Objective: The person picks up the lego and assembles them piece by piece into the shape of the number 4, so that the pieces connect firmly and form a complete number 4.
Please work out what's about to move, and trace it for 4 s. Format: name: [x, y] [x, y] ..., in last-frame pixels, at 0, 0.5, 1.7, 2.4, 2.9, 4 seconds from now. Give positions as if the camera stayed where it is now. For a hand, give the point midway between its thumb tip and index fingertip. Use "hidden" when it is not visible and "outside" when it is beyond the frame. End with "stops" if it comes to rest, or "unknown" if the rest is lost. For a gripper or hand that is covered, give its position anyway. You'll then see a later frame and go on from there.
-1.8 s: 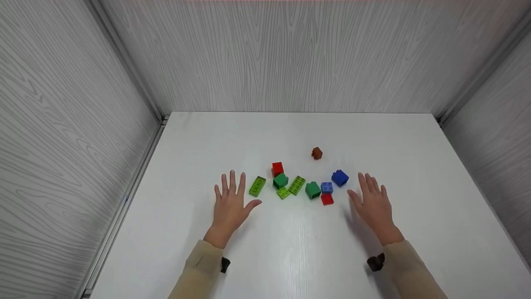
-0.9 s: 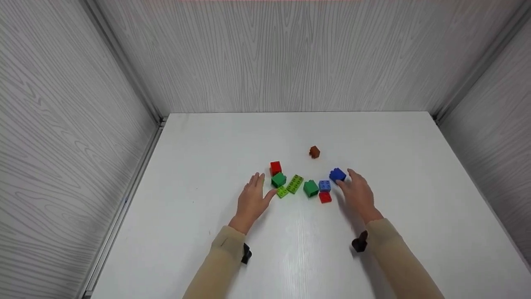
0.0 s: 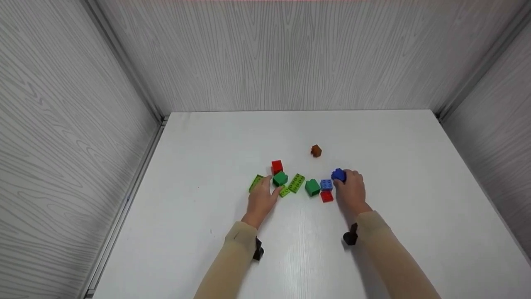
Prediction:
dark blue square brick: [339, 175] [343, 184] [319, 215] [313, 214] stops
dark green square brick: [280, 179] [280, 178] [281, 178] [278, 179] [279, 179] [310, 200]
left hand: [274, 178] [276, 178] [278, 175] [276, 175] [275, 176] [303, 195]
right hand: [335, 170] [339, 181] [317, 211] [310, 211] stops

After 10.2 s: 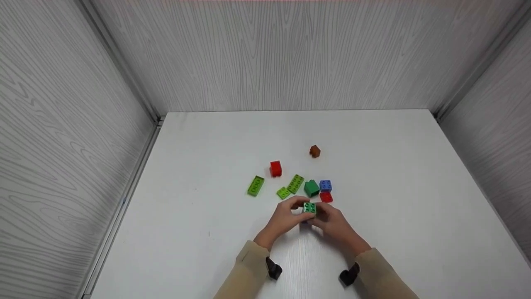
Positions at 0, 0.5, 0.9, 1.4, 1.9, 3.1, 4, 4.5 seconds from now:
lime green 2x4 plate: [256, 186] [256, 186] [256, 186] [255, 185] [255, 185] [257, 184] [284, 201] [292, 204]
left hand: [308, 202] [286, 191] [264, 183] [252, 180] [252, 180] [254, 180] [280, 192] [291, 194]

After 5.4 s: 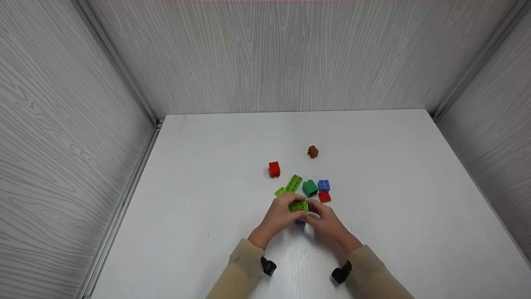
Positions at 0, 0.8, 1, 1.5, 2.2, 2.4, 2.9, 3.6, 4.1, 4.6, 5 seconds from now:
left hand: [302, 201] [304, 203] [303, 203] [303, 204] [303, 203] [302, 202] [288, 193] [283, 184] [289, 185] [287, 183] [284, 182]

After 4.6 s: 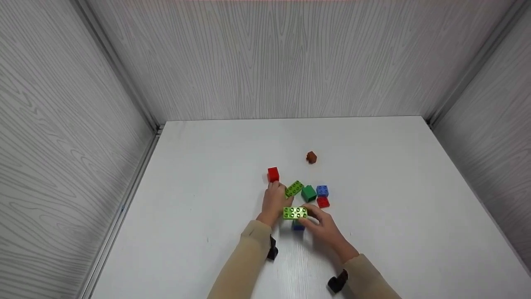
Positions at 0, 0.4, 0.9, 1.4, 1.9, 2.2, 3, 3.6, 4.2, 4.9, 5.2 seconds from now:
lime green 2x4 plate: [294, 189] [290, 190] [289, 189] [286, 193] [285, 199] [284, 208] stops
left hand: [286, 189] [283, 188] [281, 188] [278, 192] [275, 199] [274, 207] [275, 210] [275, 209] [280, 208] stops

